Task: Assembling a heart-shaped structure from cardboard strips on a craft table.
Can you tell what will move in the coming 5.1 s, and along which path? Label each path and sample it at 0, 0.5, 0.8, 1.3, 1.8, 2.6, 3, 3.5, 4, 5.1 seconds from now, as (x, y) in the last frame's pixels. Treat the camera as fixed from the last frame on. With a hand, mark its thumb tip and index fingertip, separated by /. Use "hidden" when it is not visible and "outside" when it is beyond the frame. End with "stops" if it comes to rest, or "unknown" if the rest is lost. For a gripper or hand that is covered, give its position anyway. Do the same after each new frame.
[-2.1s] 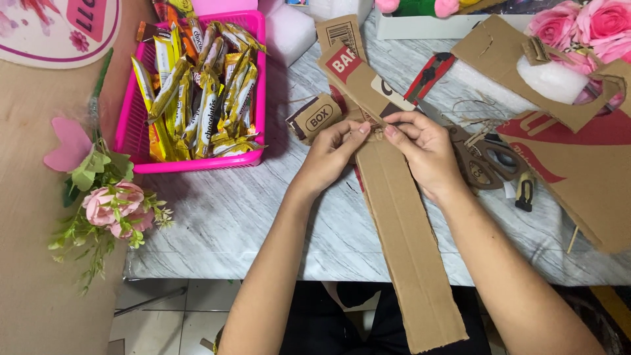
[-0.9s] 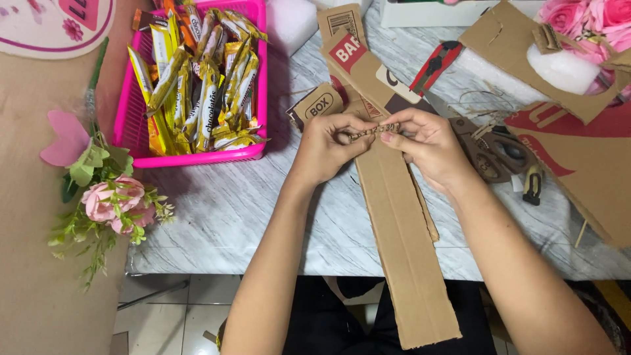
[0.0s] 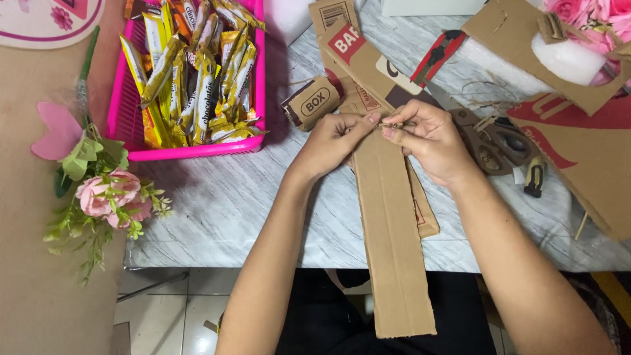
left hand: (373, 117)/(370, 139) (376, 122)/(367, 138) (378, 130)/(367, 138) (375, 126)/(367, 131) (374, 128)/(368, 133) (379, 133)/(382, 133) (381, 134)/(376, 139) (381, 133)/(384, 134) (380, 132)/(373, 140) (383, 115)/(388, 106)
right hand: (382, 128)/(389, 120) (390, 123)/(387, 121) (379, 126)/(374, 117) (376, 133)/(374, 116) (382, 129)/(379, 120) (382, 129)/(381, 129) (382, 127)/(382, 135) (380, 127)/(382, 139) (382, 124)/(384, 140) (395, 108)/(393, 127)

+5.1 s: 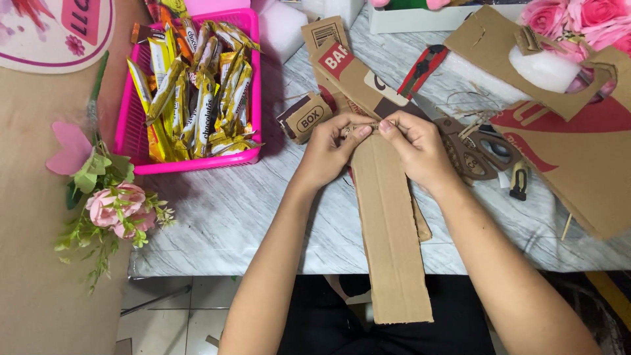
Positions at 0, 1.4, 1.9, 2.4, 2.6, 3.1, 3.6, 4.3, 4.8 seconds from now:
long brown cardboard strip with Roma print on one side: (389, 224) (372, 224) (361, 221) (367, 213) (385, 213) (379, 215) stops
left hand: (371, 124)/(375, 116) (375, 133)/(379, 120) (366, 137)/(373, 128) (375, 126)/(380, 121) (378, 123)/(383, 118) (353, 106)/(369, 116) (372, 114)/(372, 135) (369, 127)/(371, 120) (368, 134)/(363, 126)
right hand: (381, 118)/(380, 136) (382, 119)/(370, 132) (378, 128)/(370, 142) (398, 114)/(384, 147) (394, 104)/(389, 134) (394, 117)/(390, 140) (385, 117)/(378, 136) (372, 126)/(369, 133) (376, 130)/(373, 131)

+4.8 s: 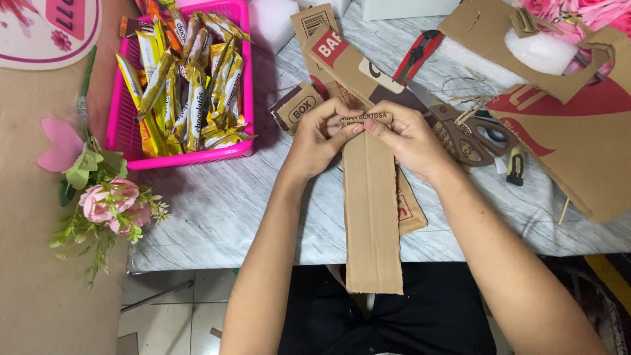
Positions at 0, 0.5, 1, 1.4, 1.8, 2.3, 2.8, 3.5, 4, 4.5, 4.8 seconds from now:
long brown cardboard strip with Roma print on one side: (371, 201) (369, 200) (371, 197) (368, 196) (369, 193) (369, 193) (374, 189) (365, 184) (364, 184) (373, 175) (375, 174)
left hand: (361, 124)/(356, 116) (361, 132)/(357, 128) (369, 132)/(365, 109) (368, 127)/(362, 107) (367, 126)/(361, 108) (365, 131)/(358, 117) (363, 132)/(354, 119) (359, 119)/(357, 108) (366, 125)/(362, 110) (362, 122)/(357, 106) (359, 110)/(360, 101)
right hand: (369, 119)/(366, 120) (368, 116)/(366, 118) (366, 121)/(371, 107) (364, 122)/(372, 106) (367, 121)/(371, 111) (364, 129)/(369, 115) (384, 96)/(366, 103) (369, 115)/(361, 104) (375, 109)/(372, 107) (374, 108)/(391, 139) (376, 110)/(375, 125)

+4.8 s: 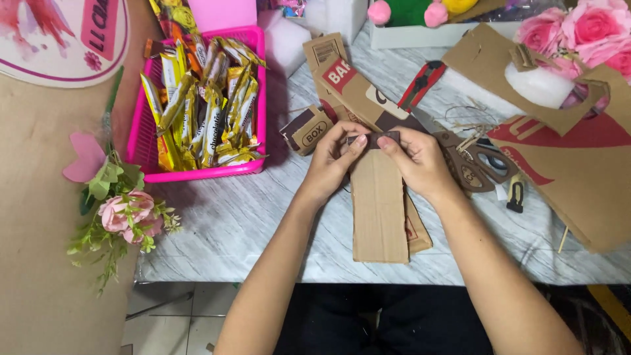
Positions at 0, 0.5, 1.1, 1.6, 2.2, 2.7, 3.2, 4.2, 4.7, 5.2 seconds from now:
long brown cardboard strip with Roma print on one side: (379, 195) (367, 195) (369, 183) (374, 180) (371, 175) (370, 172) (375, 169) (373, 162) (371, 152) (369, 155)
left hand: (365, 134)/(367, 126) (361, 133)/(364, 135) (365, 137)/(366, 125) (371, 143)/(370, 123) (368, 143)/(365, 133) (370, 147)/(363, 130) (369, 151)/(354, 135) (369, 149)/(365, 133) (371, 144)/(368, 130) (370, 135)/(367, 155)
right hand: (381, 135)/(380, 148) (374, 144)/(370, 146) (380, 139)/(373, 134) (384, 133)/(375, 136) (377, 144)/(377, 134) (371, 153)/(374, 130) (383, 128)/(374, 144) (368, 155)/(373, 129) (379, 148)/(377, 133) (376, 151)/(374, 129)

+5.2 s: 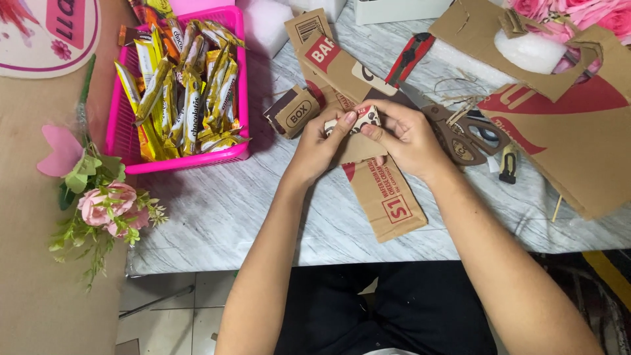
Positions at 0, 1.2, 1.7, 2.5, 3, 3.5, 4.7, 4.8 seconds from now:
long brown cardboard strip with Roma print on one side: (355, 132) (356, 121) (355, 121) (359, 122) (356, 120) (362, 120) (368, 104) (364, 106)
left hand: (354, 112)/(353, 133) (360, 126)/(358, 112) (360, 133)/(350, 104) (337, 108)/(349, 120) (324, 105)/(348, 107) (358, 126)/(348, 96) (354, 131)/(310, 77) (352, 128)/(310, 76)
right hand: (363, 127)/(359, 106) (365, 126)/(363, 102) (368, 133)/(361, 106) (358, 138)/(362, 110) (355, 141)/(369, 98) (356, 139)/(380, 108) (394, 97)/(398, 91) (389, 99)/(380, 86)

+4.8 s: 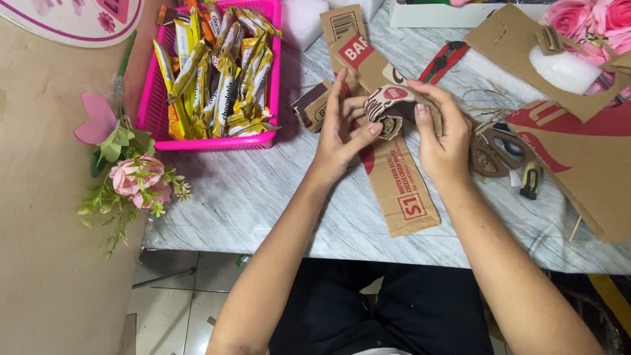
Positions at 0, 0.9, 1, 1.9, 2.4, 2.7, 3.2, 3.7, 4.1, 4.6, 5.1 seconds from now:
long brown cardboard strip with Roma print on one side: (396, 106) (371, 106) (369, 106) (423, 95) (401, 98) (406, 92) (406, 84) (414, 75) (406, 74) (390, 80) (398, 66)
left hand: (382, 127)/(344, 71) (369, 123)/(342, 79) (365, 125)/(345, 85) (387, 131)/(385, 113) (332, 97)/(356, 95) (342, 102)/(363, 103) (335, 95)/(354, 127) (348, 106)/(373, 121) (340, 103)/(357, 107) (330, 102)/(335, 111) (335, 97)/(343, 113)
right hand: (423, 102)/(416, 88) (394, 161)/(387, 87) (394, 162)/(387, 90) (440, 111)/(431, 70) (418, 151)/(392, 103) (428, 136)/(411, 128) (427, 137)/(409, 114) (441, 121)/(428, 112) (432, 123)/(419, 116) (428, 128)/(402, 112) (423, 134)/(414, 101)

